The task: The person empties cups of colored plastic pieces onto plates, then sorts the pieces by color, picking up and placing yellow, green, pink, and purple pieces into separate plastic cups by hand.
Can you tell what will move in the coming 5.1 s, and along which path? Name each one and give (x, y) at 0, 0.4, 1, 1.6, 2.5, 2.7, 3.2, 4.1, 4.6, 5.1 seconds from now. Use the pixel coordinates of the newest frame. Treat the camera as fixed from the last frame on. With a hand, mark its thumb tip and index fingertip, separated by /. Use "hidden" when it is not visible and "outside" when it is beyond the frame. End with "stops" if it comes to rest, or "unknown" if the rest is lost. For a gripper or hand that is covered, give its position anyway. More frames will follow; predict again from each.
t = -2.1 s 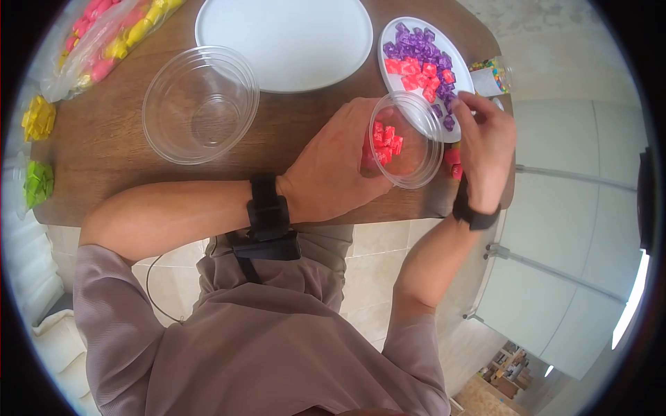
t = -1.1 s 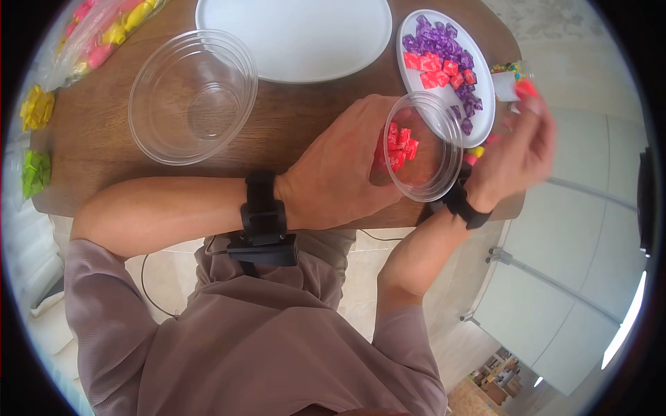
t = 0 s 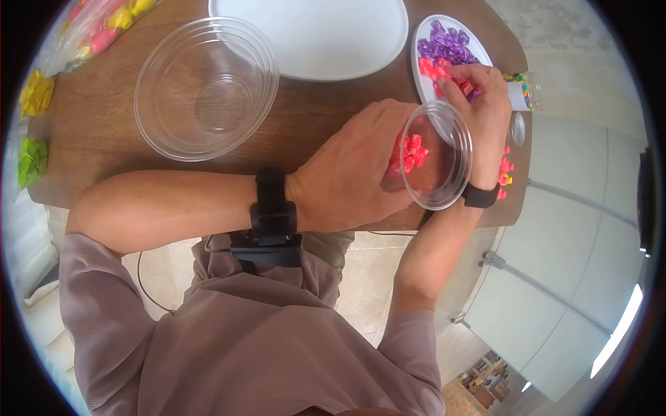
pink-red plastic piece: (442, 74) (575, 155) hidden hidden hidden hidden hidden hidden hidden hidden
pink-red plastic piece: hidden hidden hidden hidden hidden hidden hidden (451, 77) (527, 95) hidden
right hand: (444, 79)/(454, 71) (573, 169)/(583, 162) (496, 107)/(502, 99) (433, 76)/(435, 67) (504, 108)/(507, 100) (458, 81)/(461, 64) (440, 71)/(450, 61) (444, 79)/(451, 79) (516, 102)/(528, 87) (507, 132)/(513, 119)

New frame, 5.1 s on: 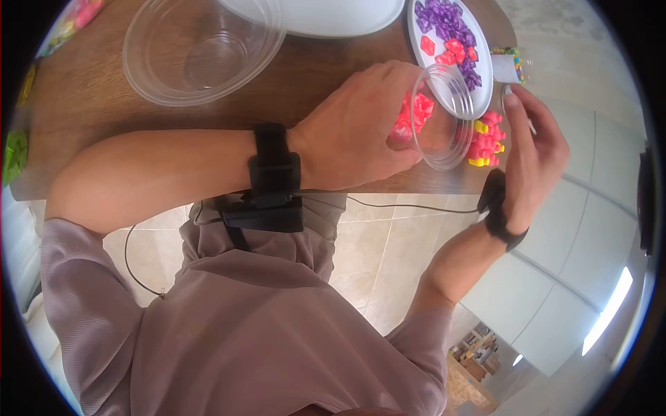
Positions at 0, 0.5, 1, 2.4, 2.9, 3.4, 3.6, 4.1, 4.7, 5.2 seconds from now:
left hand: (413, 143)/(425, 83) (406, 139)/(419, 93) (412, 150)/(426, 85) (408, 147)/(419, 94) (408, 149)/(419, 96) (411, 149)/(422, 92) (412, 153)/(426, 89) (407, 147)/(417, 95) stops
right hand: (507, 96)/(511, 85) (468, 88)/(468, 72) (474, 82)/(476, 69) (462, 90)/(466, 84) (455, 98)/(458, 92) (454, 94)/(457, 89) (459, 90)/(463, 87) (475, 79)/(484, 76) (478, 80)/(480, 78) (489, 83)/(487, 80)

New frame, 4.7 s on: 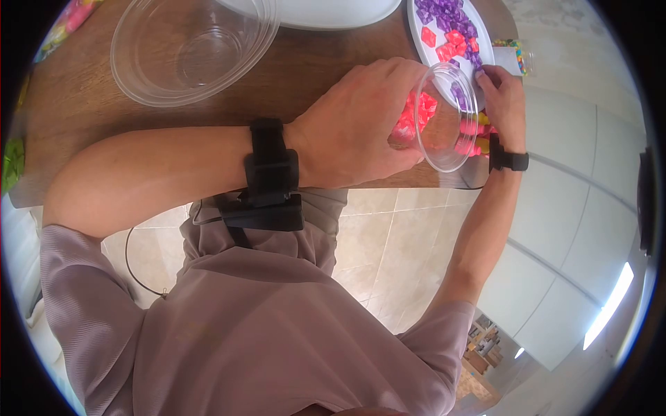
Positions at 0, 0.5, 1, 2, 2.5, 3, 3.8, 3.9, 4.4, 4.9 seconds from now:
purple plastic piece: (480, 70) (489, 70) (492, 102) (473, 114) (474, 113) (474, 120) (423, 133) stops
left hand: (411, 141)/(422, 88) (414, 141)/(423, 89) (420, 147)/(434, 82) stops
right hand: (480, 72)/(481, 70) (491, 76)/(489, 73) (492, 112)/(494, 94) (471, 125)/(483, 113) (472, 123)/(482, 101) (474, 124)/(481, 110) (445, 132)/(452, 125) (451, 132)/(457, 124) (483, 108)/(484, 102) (460, 99)/(462, 79)

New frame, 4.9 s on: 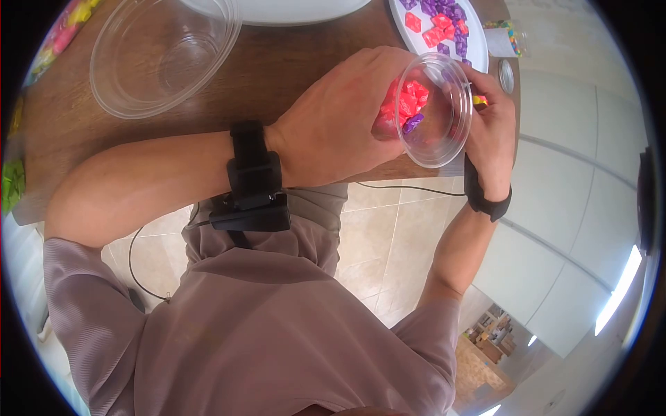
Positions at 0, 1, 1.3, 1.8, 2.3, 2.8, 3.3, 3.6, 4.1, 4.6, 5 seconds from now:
purple plastic piece: hidden hidden (467, 86) (481, 95) (474, 102) (450, 117) (455, 117) (450, 117) (424, 128) (421, 127) (418, 129)
left hand: (401, 127)/(415, 75) (399, 129)/(417, 77) (402, 133)/(417, 76) (409, 142)/(425, 72) (410, 144)/(425, 73) (410, 144)/(418, 71) (411, 143)/(420, 72) (414, 147)/(421, 73) (412, 148)/(422, 76) stops
right hand: (452, 86)/(453, 65) (456, 94)/(457, 82) (469, 91)/(469, 79) (478, 99)/(485, 85) (472, 109)/(481, 92) (460, 129)/(462, 115) (459, 125)/(455, 103) (452, 124)/(453, 106) (452, 136)/(437, 116) (449, 134)/(436, 115) (445, 136)/(433, 121)

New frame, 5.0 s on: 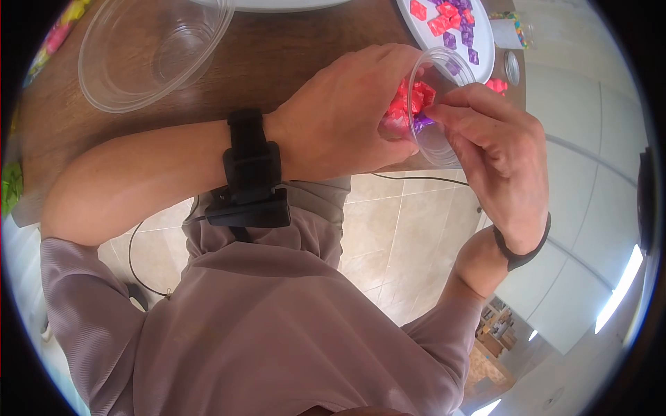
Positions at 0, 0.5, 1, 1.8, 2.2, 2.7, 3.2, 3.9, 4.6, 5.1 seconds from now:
purple plastic piece: (427, 119) (423, 109) (424, 110) (422, 99) (422, 104) (426, 105) (434, 110) (444, 114) (459, 104) (461, 106)
right hand: (455, 126)/(442, 110) (453, 118)/(437, 99) (455, 119)/(438, 99) (450, 108)/(436, 85) (448, 109)/(435, 88) (453, 112)/(442, 92) (461, 116)/(449, 99) (468, 116)/(458, 100) (472, 104)/(466, 93) (472, 114)/(472, 101)

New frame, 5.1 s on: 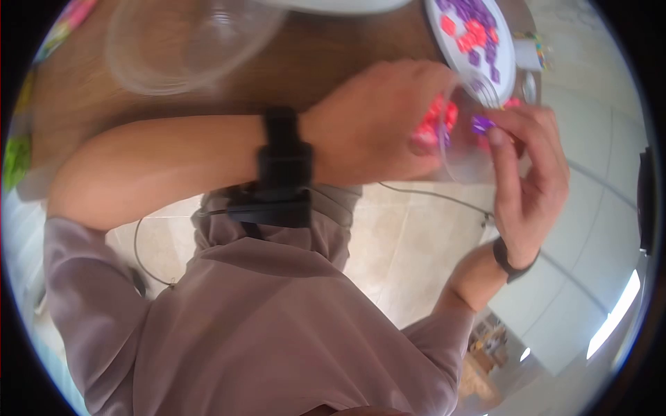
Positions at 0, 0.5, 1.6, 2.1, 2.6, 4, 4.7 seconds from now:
small clear plastic cup: (463, 127) (468, 134) (462, 131) (454, 123) (461, 128) (454, 109) (451, 110)
purple plastic piece: (444, 136) hidden (446, 142) (437, 129) (457, 73) (223, 27) (223, 27)
purple plastic piece: (482, 125) (484, 46) (199, 41) stops
left hand: (436, 147)/(446, 97) (433, 143)/(447, 95) (427, 153)/(450, 111) (442, 156)/(463, 86) (441, 153)/(458, 99) (433, 150)/(461, 75) (424, 150)/(461, 79)
right hand: (492, 134)/(494, 121) (514, 66)/(518, 28) outside (456, 146)/(459, 135) (514, 98)/(499, 52) (482, 70)/(484, 57) (485, 76)/(489, 71)

